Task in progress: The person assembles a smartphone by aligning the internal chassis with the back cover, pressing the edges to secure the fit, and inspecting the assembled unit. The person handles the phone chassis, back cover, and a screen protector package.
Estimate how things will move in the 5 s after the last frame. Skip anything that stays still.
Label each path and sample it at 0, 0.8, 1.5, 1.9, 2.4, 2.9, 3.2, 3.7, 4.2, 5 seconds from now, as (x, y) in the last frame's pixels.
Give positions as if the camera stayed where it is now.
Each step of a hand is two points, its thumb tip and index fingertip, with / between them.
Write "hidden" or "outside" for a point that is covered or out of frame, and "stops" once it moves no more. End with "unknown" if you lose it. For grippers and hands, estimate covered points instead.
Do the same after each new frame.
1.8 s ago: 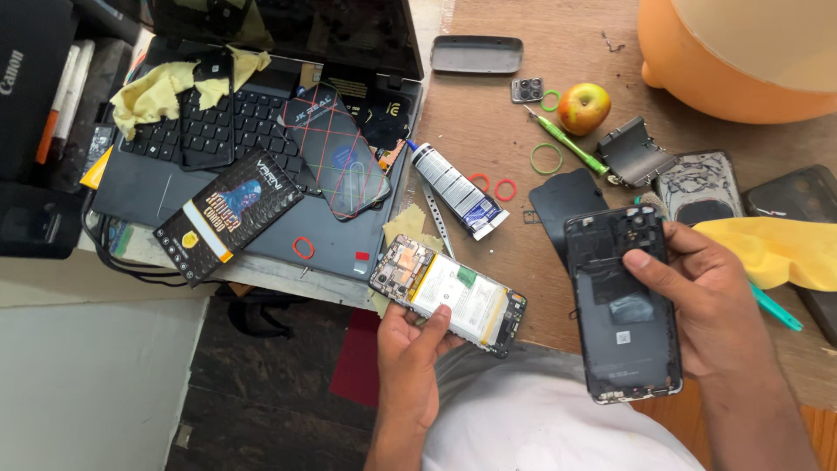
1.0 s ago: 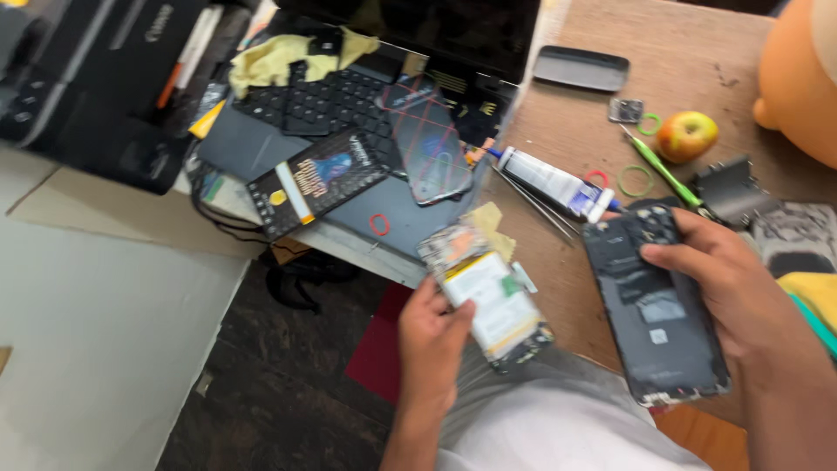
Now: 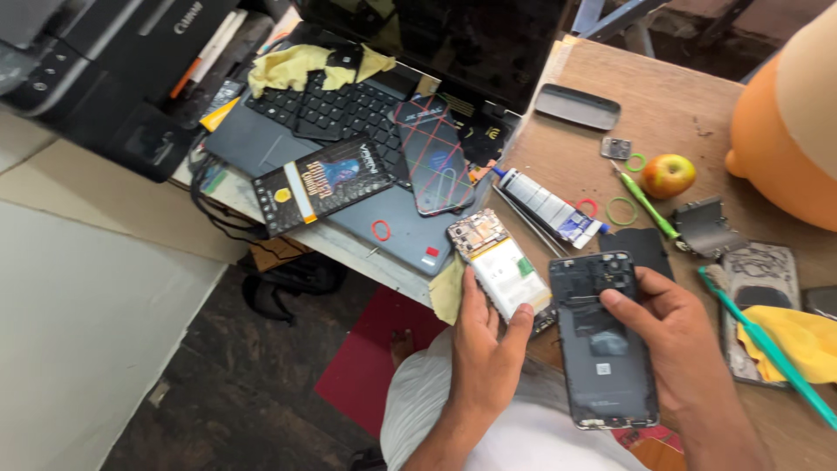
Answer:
phone chassis with white battery: (502, 272) (504, 242) stops
dark phone back cover: (604, 348) (581, 328) (578, 357) (572, 331) (561, 339) (560, 336) (557, 338) (560, 335) (561, 334) (587, 357)
black phone midframe with foil patch: (602, 330) hidden hidden hidden hidden hidden hidden hidden hidden (579, 337)
left hand: (527, 309)/(477, 261) (611, 383)/(528, 263) (512, 425)/(512, 332) (532, 352)/(490, 258) (505, 333)/(499, 262) (517, 346)/(488, 256) (512, 347)/(487, 264) (508, 351)/(489, 270) (504, 358)/(492, 271) (537, 348)/(497, 256)
right hand: (607, 300)/(602, 279) (593, 368)/(601, 331) (571, 452)/(565, 369) (553, 409)/(559, 348) (654, 355)/(631, 323) (663, 351)/(634, 336) (657, 349)/(633, 332) (662, 358)/(637, 337) (643, 360)/(643, 315) (702, 386)/(578, 343)

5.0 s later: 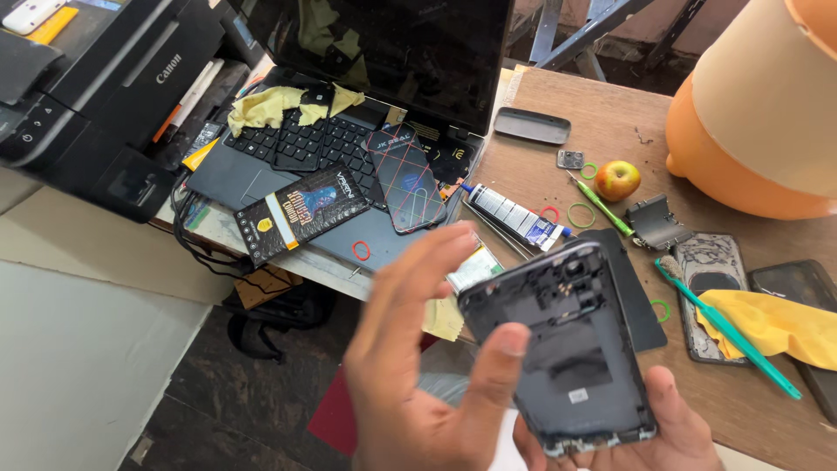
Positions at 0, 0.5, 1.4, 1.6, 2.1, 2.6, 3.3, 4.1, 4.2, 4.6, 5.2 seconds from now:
dark phone back cover: (565, 356) (577, 376) (632, 305) (653, 292) (612, 299) (579, 303) (578, 307) (589, 306) (598, 307) (610, 321) (606, 321)
black phone midframe with foil patch: (556, 338) (564, 356) (629, 287) (651, 275) (610, 283) (575, 286) (550, 320) (563, 323) (572, 327) (593, 310) (588, 310)
left hand: (504, 336)/(461, 257) (542, 329)/(523, 262) (372, 272)/(359, 223) (364, 293)/(360, 262) (406, 321)/(404, 300) (474, 287)/(465, 246) (529, 315)/(528, 267) (549, 308)/(539, 264) (560, 307)/(549, 265) (562, 312)/(563, 284) (544, 328)/(508, 273)
right hand: (669, 370)/(556, 343) (659, 371)/(587, 350) (687, 310)/(590, 298) (720, 305)/(607, 300) (674, 310)/(583, 302) (657, 321)/(547, 314) (579, 387)/(622, 307) (678, 364)/(577, 331) (683, 347)/(578, 327) (686, 331)/(570, 316) (668, 329)/(577, 317)

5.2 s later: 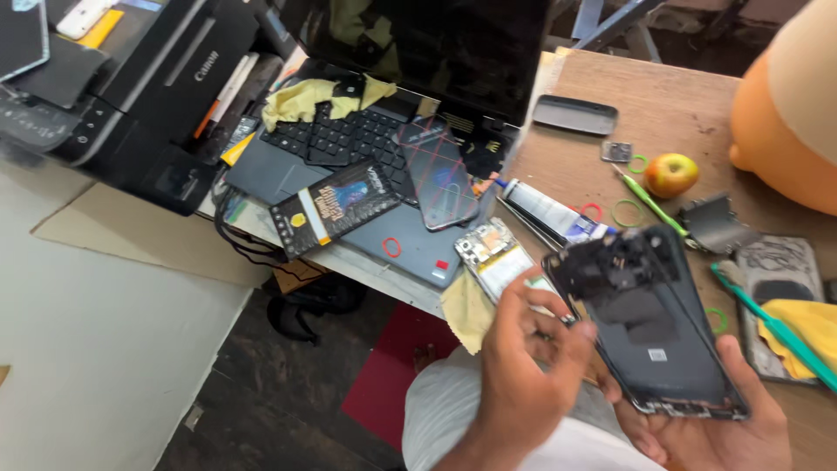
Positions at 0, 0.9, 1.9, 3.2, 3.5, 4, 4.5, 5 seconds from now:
dark phone back cover: (657, 327) (484, 467) (428, 416) (404, 376) (413, 371) (406, 371) (402, 374) (424, 375)
black phone midframe with foil patch: (637, 317) (470, 462) (418, 402) (400, 363) (412, 360) (405, 360) stops
left hand: (587, 333)/(549, 273) (450, 463)/(438, 414) (386, 347)/(410, 336) (388, 295)/(412, 284) (389, 306)/(416, 288) (379, 315)/(403, 287) (373, 308)/(389, 283) (372, 312)/(390, 283)
right hand: (729, 340)/(623, 321) (538, 447)/(510, 464) (492, 433)/(446, 431) (456, 365)/(383, 364) (469, 364)/(397, 358) (466, 370)/(397, 363) (468, 372)/(396, 373) (472, 364)/(404, 360)

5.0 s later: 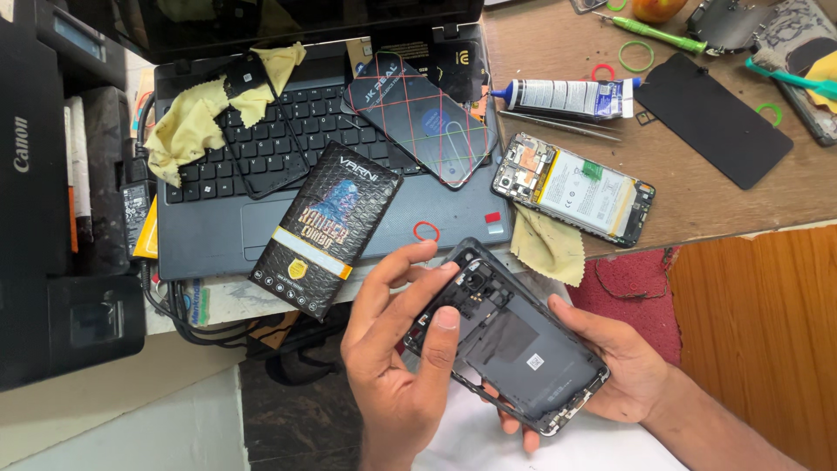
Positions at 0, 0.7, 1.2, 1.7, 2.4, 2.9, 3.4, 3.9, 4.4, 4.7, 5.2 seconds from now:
dark phone back cover: (518, 338) (517, 317) (513, 317) (511, 318) (503, 308) (511, 326) (488, 352) (508, 311) (531, 289) (467, 326) (354, 298)
black phone midframe with foil patch: (502, 339) (496, 331) (491, 327) (490, 329) (429, 345) (447, 351) (458, 352) (489, 317) (515, 289) (433, 323) (320, 287)
screen protector with red grid: (421, 119) (421, 119) (421, 119) (421, 119) (421, 119) (421, 119) (421, 119) (421, 119) (421, 119) (421, 119) (403, 104)
left hand: (454, 314)/(450, 271) (442, 331)/(441, 273) (427, 342)/(432, 288) (426, 336)/(436, 290) (348, 334)/(353, 299) (380, 336)/(386, 298) (404, 336)/(394, 297) (443, 310)/(419, 279) (492, 295)/(463, 257) (436, 317)/(426, 295) (298, 252)/(287, 250)
right hand: (559, 296)/(486, 337) (561, 282)/(488, 307) (557, 283)/(491, 313) (558, 286)/(488, 317) (551, 280)/(481, 304) (549, 292)/(480, 316) (528, 324)/(459, 344) (550, 287)/(501, 302) (554, 255)/(510, 283) (503, 288)/(487, 296) (420, 178)/(437, 90)

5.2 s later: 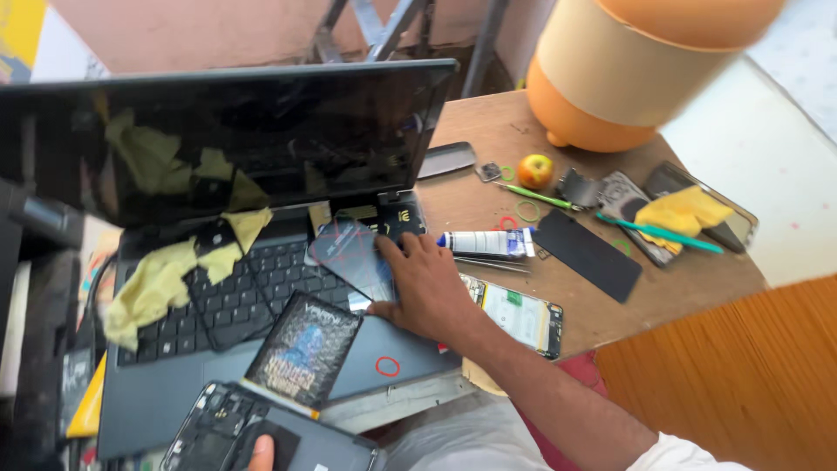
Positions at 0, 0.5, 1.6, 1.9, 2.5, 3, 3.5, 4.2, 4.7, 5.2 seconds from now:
dark phone back cover: (301, 441) (280, 410) outside outside (237, 467) outside (241, 446) (261, 450) (258, 451) (275, 399)
black phone midframe with foil patch: (262, 434) (249, 396) outside outside outside outside (215, 457) (230, 462) (231, 458) (252, 399)
screen protector with red grid: (356, 259) (373, 252) (253, 358) (307, 292) (305, 249) (308, 259) stops
thin black open phone frame: (229, 285) (229, 285) (229, 285) (229, 285) (229, 285) (215, 284) (244, 266) (204, 386) (221, 393) (252, 357)
left hand: (239, 397)/(224, 396) (224, 392)/(212, 388) (177, 463)/(170, 437) outside/(156, 444) (200, 456)/(185, 432) (189, 468)/(175, 444) (176, 464)/(175, 428) (189, 461)/(193, 423) (190, 453)/(202, 417) (231, 392)/(234, 374)
right hand: (369, 312)/(379, 239) (386, 286)/(397, 233) (308, 392)/(301, 325) (350, 323)/(350, 256) (349, 278)/(338, 217) (252, 335)/(255, 325) (326, 275)/(324, 268) (346, 436)/(338, 414) (356, 446)/(349, 424) (368, 416)/(359, 397)

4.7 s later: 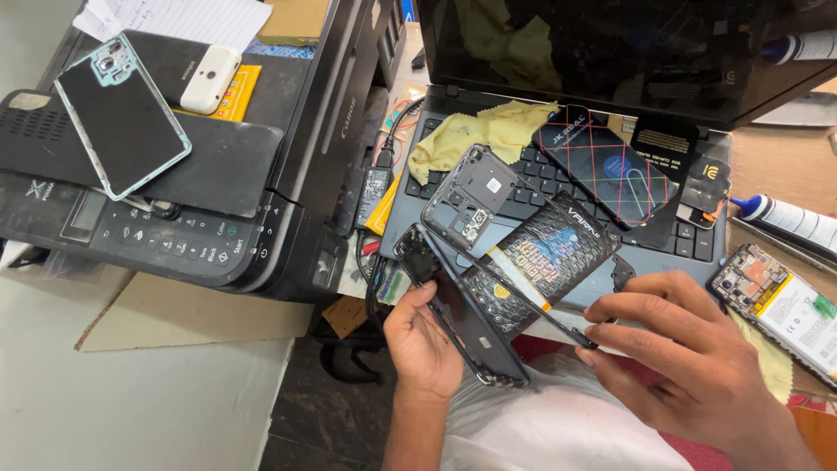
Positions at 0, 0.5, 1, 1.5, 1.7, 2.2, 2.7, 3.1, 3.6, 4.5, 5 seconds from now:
dark phone back cover: (473, 311) (495, 279) (492, 249) (494, 253) (497, 253) (494, 263) (513, 299) (535, 336) (552, 307) (569, 316) (593, 338)
black phone midframe with foil patch: (452, 305) (477, 269) (473, 247) (469, 251) (467, 255) (463, 266) (480, 296) (499, 317) (506, 300) (536, 312) (570, 319)
thin black open phone frame: (526, 245) (547, 229) (563, 223) (587, 239) (610, 247) (609, 238) (568, 210) (572, 198) stops
left hand: (427, 285)/(440, 262) (464, 255)/(469, 242) (462, 240)/(451, 214) (460, 249)/(453, 225) (458, 249)/(451, 228) (452, 256)/(443, 233) (474, 278)/(462, 253) (497, 290)/(491, 260) (499, 283)/(488, 255) (493, 294)/(444, 232) (496, 279)/(481, 245)
right hand: (585, 354)/(596, 332) (599, 336)/(609, 314) (602, 325)/(615, 308) (652, 348)/(656, 326) (679, 349)/(675, 331) (707, 344)/(691, 332) (579, 279)/(590, 263) (586, 290)/(592, 261) (590, 368)/(573, 336) (623, 346)/(589, 332) (645, 371)/(615, 351)

